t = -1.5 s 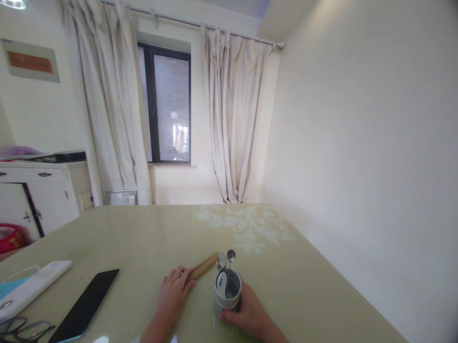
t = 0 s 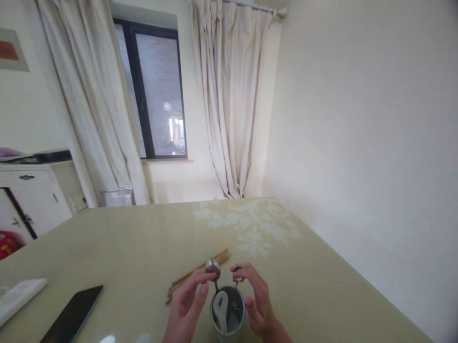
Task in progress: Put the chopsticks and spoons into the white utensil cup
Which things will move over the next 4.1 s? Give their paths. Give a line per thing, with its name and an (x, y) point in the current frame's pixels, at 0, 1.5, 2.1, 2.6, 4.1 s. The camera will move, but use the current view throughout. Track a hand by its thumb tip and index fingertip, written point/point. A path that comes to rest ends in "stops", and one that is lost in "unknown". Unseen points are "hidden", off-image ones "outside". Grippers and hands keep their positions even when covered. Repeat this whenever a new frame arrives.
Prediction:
large metal spoon: (215, 276) hidden (193, 271) (209, 281) (189, 300)
small round metal spoon: (237, 283) (241, 252) (227, 262) (221, 272) (224, 272)
left hand: (205, 284)/(210, 277) (193, 277)/(196, 276) (186, 266)/(184, 264) (207, 281)/(211, 271) (224, 318)/(229, 304)
right hand: (248, 301)/(233, 278) (255, 254)/(254, 245) (241, 259)/(240, 250) (231, 266)/(226, 260) (235, 263)/(227, 261)

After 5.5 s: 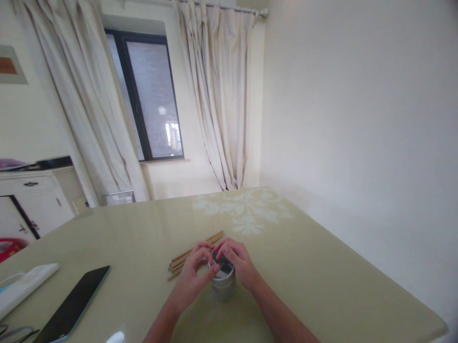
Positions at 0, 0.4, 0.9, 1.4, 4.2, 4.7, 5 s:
white ceramic soup spoon: (217, 268) (216, 266) (214, 268) (216, 264) (223, 244) (214, 253) (222, 244)
left hand: (218, 262)/(211, 268) (217, 262)/(211, 267) (212, 258)/(213, 264) (211, 256)/(214, 258) unknown
right hand: (224, 244)/(216, 260) (217, 250)/(212, 262) (216, 253)/(212, 262) (216, 251)/(211, 262) (227, 238)/(232, 239) (225, 244)/(226, 249) (224, 248)/(222, 252)

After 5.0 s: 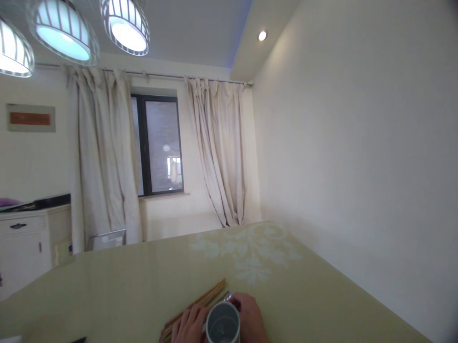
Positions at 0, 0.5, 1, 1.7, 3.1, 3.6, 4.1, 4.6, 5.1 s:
white ceramic soup spoon: (224, 299) (228, 301) (201, 323) stops
wooden chopstick: hidden hidden hidden hidden hidden hidden (202, 299) (209, 272) (241, 277)
right hand: (226, 305)/(225, 312) (224, 303)/(223, 315) (230, 285)/(235, 303) (231, 285)/(237, 300) (231, 285)/(237, 301) (231, 287)/(235, 303) (235, 281)/(237, 297) (240, 275)/(234, 281) (246, 275)/(241, 276)

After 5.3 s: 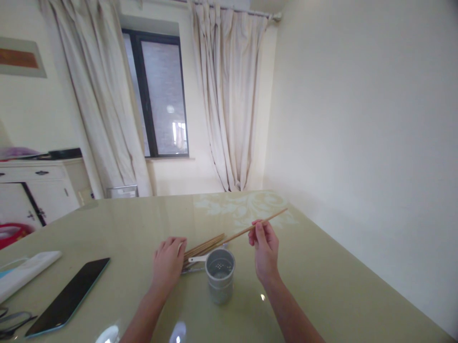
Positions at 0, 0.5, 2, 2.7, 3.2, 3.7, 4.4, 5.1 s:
wooden chopstick: (252, 227) (230, 241) (220, 244) stops
wooden chopstick: hidden hidden hidden (207, 229) (261, 222) (242, 234) (230, 245) (227, 243)
wooden chopstick: hidden hidden hidden hidden hidden hidden (200, 245) (220, 241)
left hand: (183, 242)/(186, 241) (180, 250)/(183, 253) (183, 251)/(185, 255) (187, 239)/(190, 243) (182, 242)/(185, 242) (184, 253)/(185, 256) (182, 250)/(184, 253) (204, 247)/(208, 247)
right hand: (258, 222)/(251, 227) (230, 233)/(225, 242) (230, 234)/(229, 244) (225, 235)/(221, 250) (264, 220)/(257, 226) (247, 226)/(241, 235) (236, 231)/(229, 242) (225, 236)/(221, 240)

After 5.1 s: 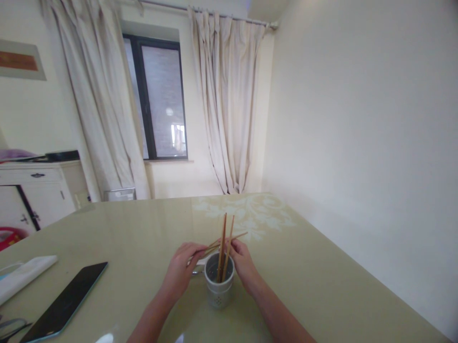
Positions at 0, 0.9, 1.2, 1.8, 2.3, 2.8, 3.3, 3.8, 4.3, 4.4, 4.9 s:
wooden chopstick: (219, 244) (236, 244) (226, 248) (227, 245) (227, 245) hidden hidden hidden hidden hidden hidden
wooden chopstick: hidden (204, 252) (194, 230) (238, 241) (242, 240) (230, 244) (230, 244) (230, 244) (230, 244) (230, 244) hidden
wooden chopstick: hidden hidden (203, 256) (203, 256) (203, 256) (199, 254) (226, 242) (261, 240) (234, 246) (235, 246) (228, 241)
left hand: (203, 250)/(208, 251) (185, 257)/(188, 261) (179, 242)/(181, 244) (201, 261)/(212, 251) (186, 254)/(188, 255) (185, 256)/(188, 260) (195, 257)/(206, 247) (187, 246)/(189, 242) (195, 260)/(196, 263) (196, 264)/(197, 264) (191, 263)/(194, 263)
right hand: (225, 239)/(220, 243) (237, 234)/(238, 245) (226, 243)/(228, 252) (234, 242)/(227, 240) (245, 231)/(243, 243) (228, 240)/(230, 244) (232, 253)/(228, 240) (268, 233)/(255, 242) (229, 243)/(227, 258) (228, 243)/(226, 258) (234, 239)/(233, 247)

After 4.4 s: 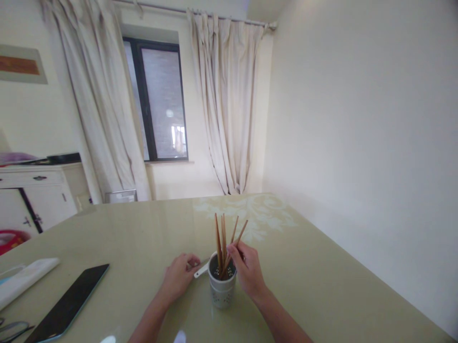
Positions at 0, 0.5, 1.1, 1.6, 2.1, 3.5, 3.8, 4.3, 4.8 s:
large metal spoon: (196, 274) (196, 274) (196, 274) (196, 274) (199, 267) (215, 254) (231, 242) (218, 258) (213, 258)
small round metal spoon: hidden hidden hidden hidden hidden hidden hidden (205, 253) (181, 226)
white ceramic soup spoon: (203, 270) (204, 260) (205, 258) (213, 248) (267, 230) (224, 274) stops
left hand: (197, 265)/(198, 265) (192, 264)/(195, 264) (201, 254)/(201, 258) (204, 248)/(204, 247) (201, 270)/(204, 263) (205, 261)/(212, 254) (193, 251)/(195, 246) (191, 260)/(194, 262) (175, 240)/(175, 242)
right hand: (229, 244)/(227, 259) (235, 239)/(234, 247) (243, 233)/(235, 242) (226, 240)/(225, 246) (278, 222)/(271, 222) (231, 250)/(225, 241) (256, 231)/(254, 227) (229, 249)/(224, 244) (231, 252)/(223, 247)

